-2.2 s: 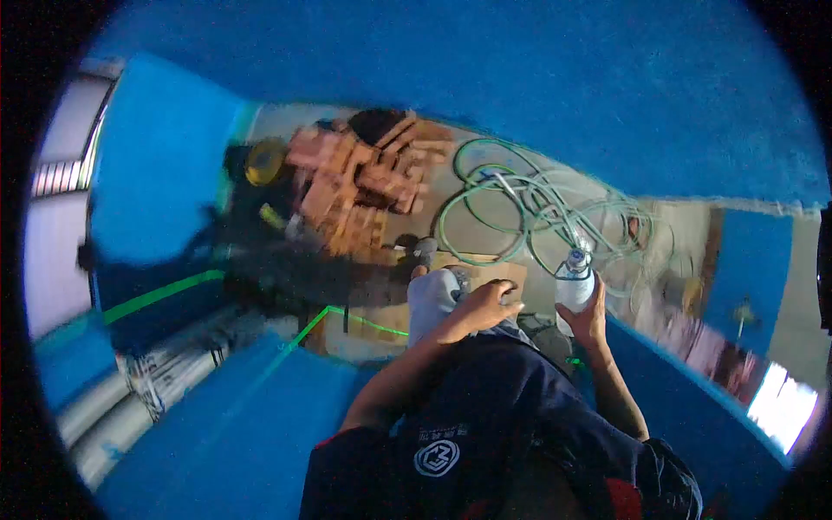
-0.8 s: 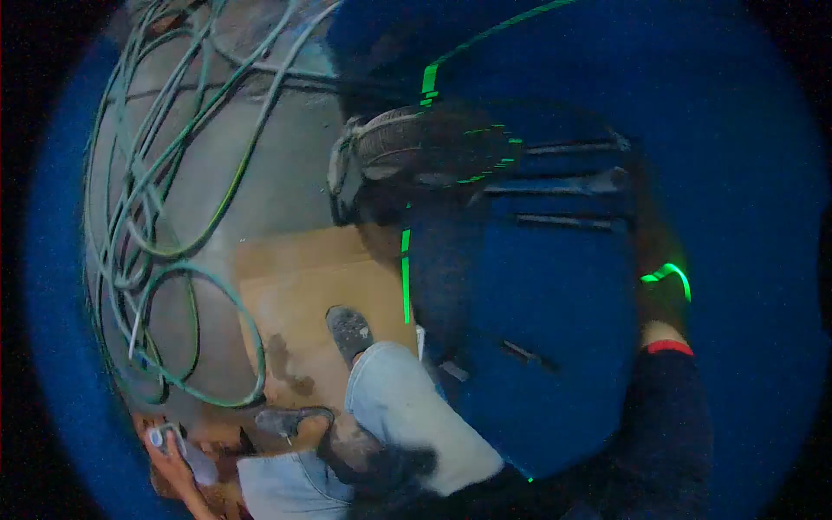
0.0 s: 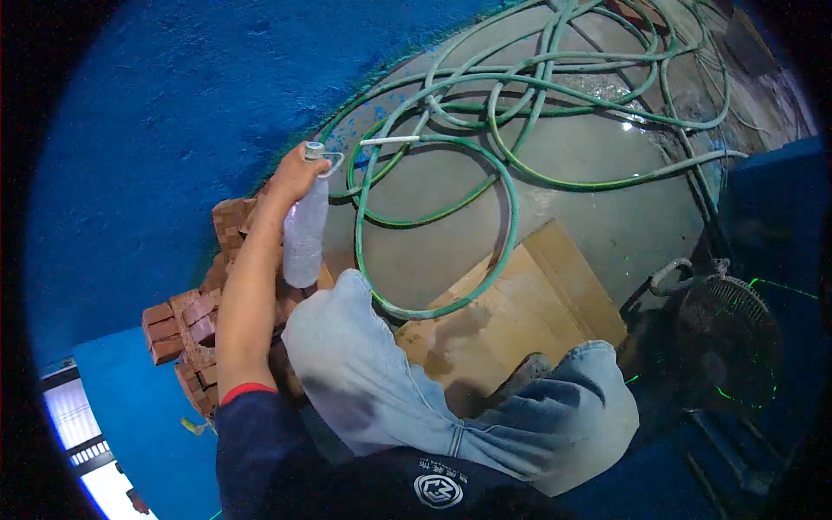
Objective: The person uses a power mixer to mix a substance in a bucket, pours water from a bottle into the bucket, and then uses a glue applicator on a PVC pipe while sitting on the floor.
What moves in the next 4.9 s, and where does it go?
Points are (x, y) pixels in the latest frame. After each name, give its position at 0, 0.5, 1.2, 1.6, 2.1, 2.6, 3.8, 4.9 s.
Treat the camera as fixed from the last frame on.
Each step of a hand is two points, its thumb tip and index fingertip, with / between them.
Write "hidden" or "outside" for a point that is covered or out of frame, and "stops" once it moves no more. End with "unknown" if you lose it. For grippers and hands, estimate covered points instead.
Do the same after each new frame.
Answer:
clear plastic water bottle: (306, 221) (349, 255) (380, 267) (328, 291) (318, 217) (313, 200) (337, 233) (326, 232)
white and blue bottle cap: (313, 148) (370, 204) (372, 235) (429, 140) hidden hidden hidden hidden
green garden hose with white nozzle: (501, 123) (501, 123) (501, 123) (501, 123) (488, 109) (471, 112) (440, 119) (501, 92)
left hand: (331, 168)/(322, 157) (376, 225)/(367, 206) (384, 264)/(393, 243) (348, 266)/(351, 258) (332, 204)/(324, 193) (348, 180)/(337, 165) (389, 211)/(373, 195) (372, 215)/(361, 204)
right hand: (770, 393)/(773, 393) (376, 206)/(399, 199) (370, 246)/(380, 223) (421, 131)/(422, 138) (449, 144)/(446, 129) (445, 148)/(445, 127) (421, 197)/(422, 189) (398, 292)/(404, 288)

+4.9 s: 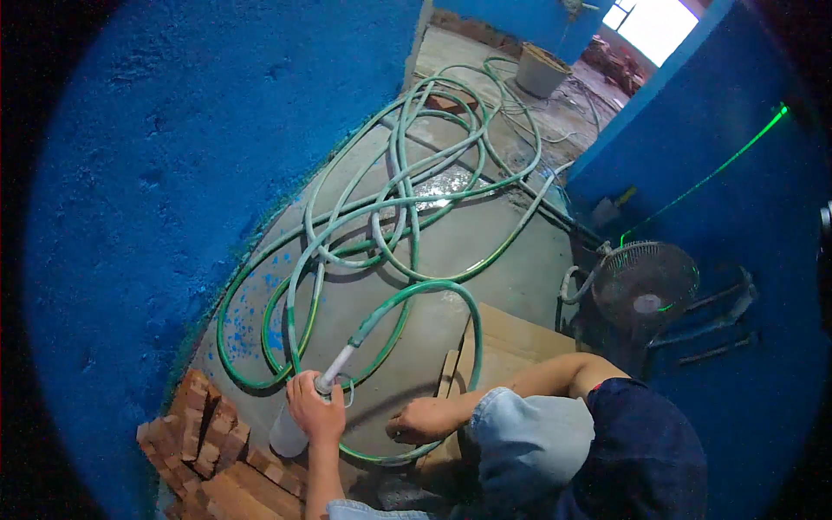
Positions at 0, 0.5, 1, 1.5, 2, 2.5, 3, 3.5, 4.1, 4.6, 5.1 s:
green garden hose with white nozzle: (377, 221) (381, 223) (355, 238) (354, 235) (374, 229) (383, 220) stops
right hand: (402, 438)/(401, 432) (396, 441)/(394, 434) (400, 442)/(397, 436) (403, 441)/(401, 435) (401, 439)/(401, 431) (399, 433)/(396, 427) (400, 434)/(392, 427) (399, 437)/(392, 431) (400, 436)/(397, 431) (395, 439)/(393, 432) (465, 292)/(452, 297)

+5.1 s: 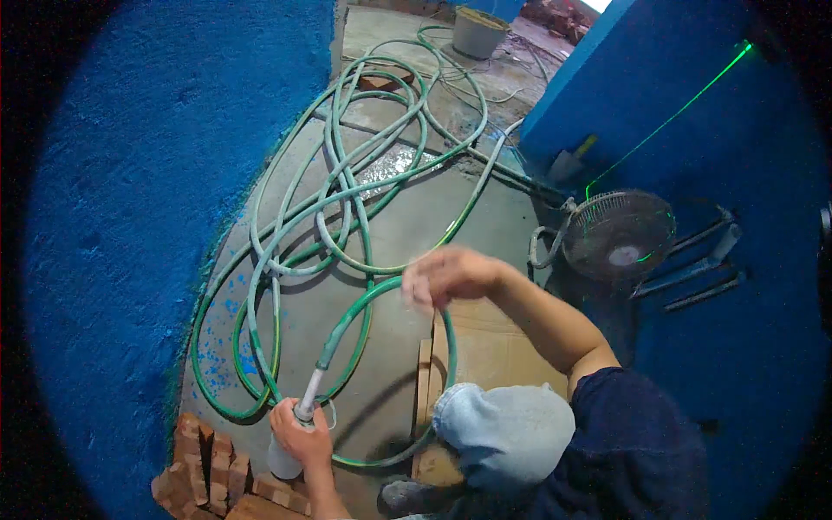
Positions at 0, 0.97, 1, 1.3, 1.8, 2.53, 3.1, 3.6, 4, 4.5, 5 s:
green garden hose with white nozzle: (328, 221) (330, 242) (331, 242) (334, 233) (343, 226) (346, 227) (338, 228) (347, 220) (333, 258) (322, 283) (314, 282)
left hand: (314, 408)/(296, 405) (309, 418)/(292, 413) (309, 418)/(292, 413) (310, 417)/(292, 412) (314, 405)/(290, 399) (310, 412)/(293, 406) (309, 413)/(293, 409) (314, 411)/(297, 403) (315, 410)/(299, 401) (325, 401)/(306, 390) (309, 410)/(292, 402)
right hand: (419, 289)/(406, 296) (467, 206)/(481, 205) (468, 206)/(482, 206) (469, 232)/(474, 235) (469, 279)/(477, 281) (491, 314)/(506, 321) (498, 269)/(510, 269) (522, 315)/(534, 314) (525, 302)/(539, 302) (445, 244)/(440, 238) (336, 355)/(330, 338)

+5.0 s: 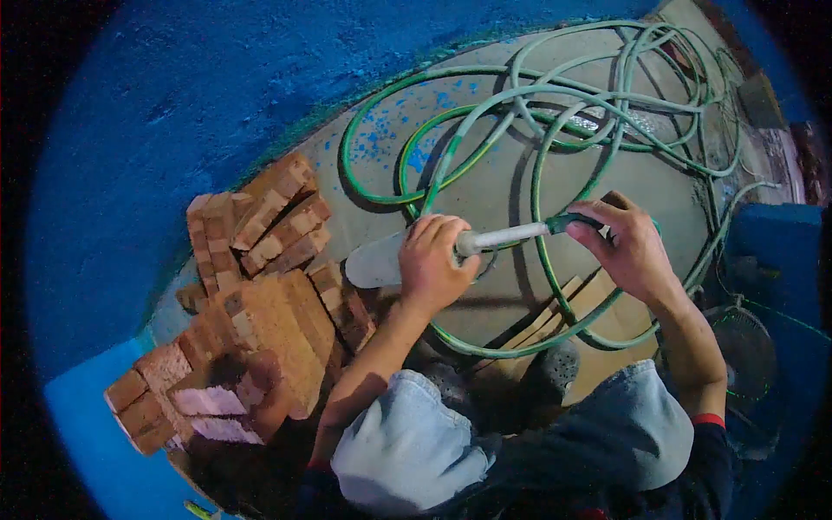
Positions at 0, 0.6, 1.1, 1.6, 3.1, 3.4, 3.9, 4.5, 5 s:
clear plastic water bottle: (393, 260) (375, 265) (377, 266) (383, 264) (386, 244) (363, 237) (325, 228) (285, 218) (335, 173)
green garden hose with white nozzle: (539, 149) (549, 152) (553, 153) (563, 151) (629, 130) stops
left hand: (470, 249)/(464, 228) (449, 252)/(440, 233) (449, 252)/(440, 234) (446, 251)/(437, 231) (402, 244)/(382, 202) (470, 208)/(448, 166) (470, 161)/(450, 135) (236, 171)/(239, 181) (267, 101)/(262, 105)
right hand: (577, 232)/(578, 213) (590, 238)/(591, 209) (596, 236)/(598, 208) (599, 235)/(600, 206) (656, 217)/(659, 200) (771, 405)/(776, 399) (767, 457)/(769, 458) (770, 449)/(771, 451) unknown

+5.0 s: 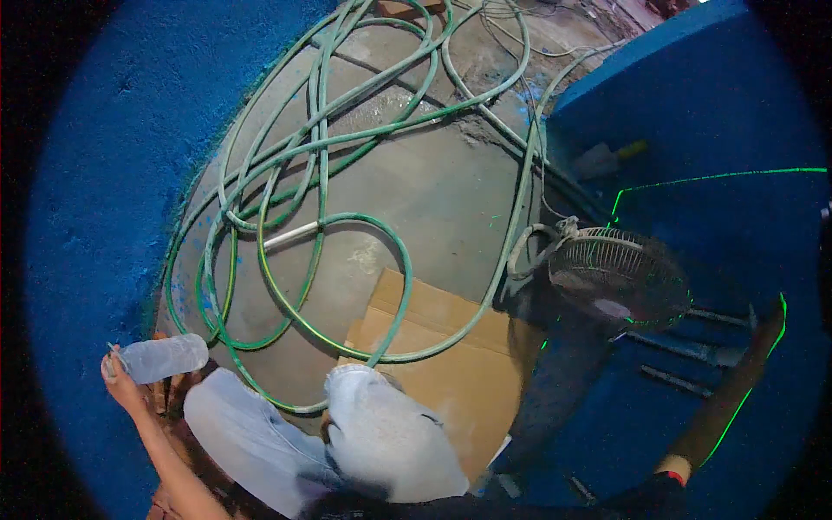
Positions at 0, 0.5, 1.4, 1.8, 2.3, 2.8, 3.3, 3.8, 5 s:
clear plastic water bottle: (161, 357) (140, 377) hidden hidden hidden hidden hidden hidden hidden
left hand: (109, 353)/(111, 350) (142, 391)/(126, 370) unknown
right hand: (780, 310)/(781, 295) (354, 391)/(325, 331) unknown

